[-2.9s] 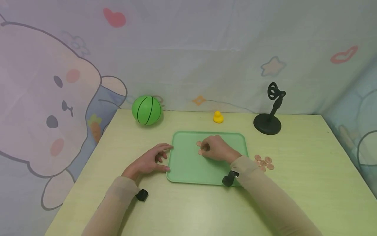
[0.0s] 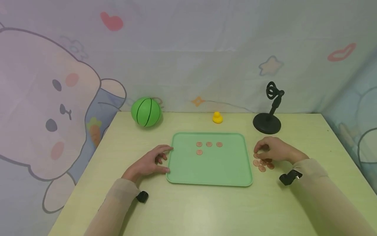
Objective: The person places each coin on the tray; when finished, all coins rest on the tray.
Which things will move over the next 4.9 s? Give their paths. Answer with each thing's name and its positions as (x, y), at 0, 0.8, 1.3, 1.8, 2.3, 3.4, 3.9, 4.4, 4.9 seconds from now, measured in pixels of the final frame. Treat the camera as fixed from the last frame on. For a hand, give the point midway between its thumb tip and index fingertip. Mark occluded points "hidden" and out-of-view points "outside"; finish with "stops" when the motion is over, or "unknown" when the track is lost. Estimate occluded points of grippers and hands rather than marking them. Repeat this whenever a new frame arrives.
copper coin: (256, 156) (256, 153) (256, 152) (256, 151) (256, 152) (256, 150) (250, 145) (232, 148) (216, 151)
right hand: (250, 153) (249, 151) (248, 150) (250, 150) (250, 151) (250, 149) (243, 145) (227, 147) (213, 149)

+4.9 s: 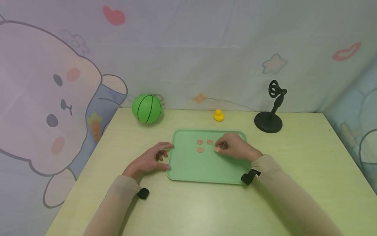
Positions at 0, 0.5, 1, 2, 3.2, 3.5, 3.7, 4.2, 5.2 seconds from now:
right hand: (214, 148) (209, 148) (209, 148) (210, 147) (256, 150) (261, 153) stops

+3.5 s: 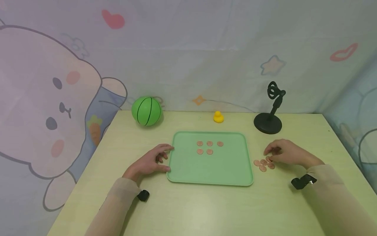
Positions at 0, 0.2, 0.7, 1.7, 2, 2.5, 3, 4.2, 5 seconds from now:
copper coin: (269, 159) (269, 159) (269, 159) (269, 157) (269, 157) (269, 157) (268, 154) (267, 152) (243, 146)
right hand: (261, 154) (262, 156) (262, 157) (261, 155) (261, 155) (261, 154) (261, 153) (259, 151) (237, 146)

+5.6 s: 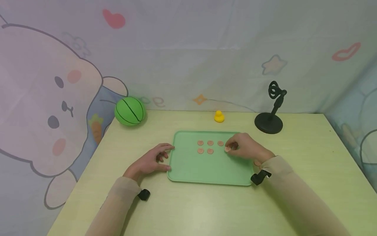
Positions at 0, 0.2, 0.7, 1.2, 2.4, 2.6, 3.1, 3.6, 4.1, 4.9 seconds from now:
right hand: (223, 147) (220, 149) (217, 149) (217, 149) (255, 154) (261, 159) (265, 164) stops

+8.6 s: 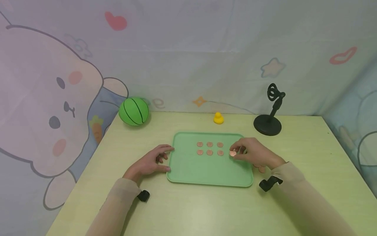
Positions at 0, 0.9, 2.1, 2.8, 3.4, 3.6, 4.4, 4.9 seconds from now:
copper coin: (233, 153) (207, 161) (200, 160) stops
right hand: (228, 152) (204, 159) (199, 159) (198, 159) (216, 152) (227, 151) (257, 160) (257, 161)

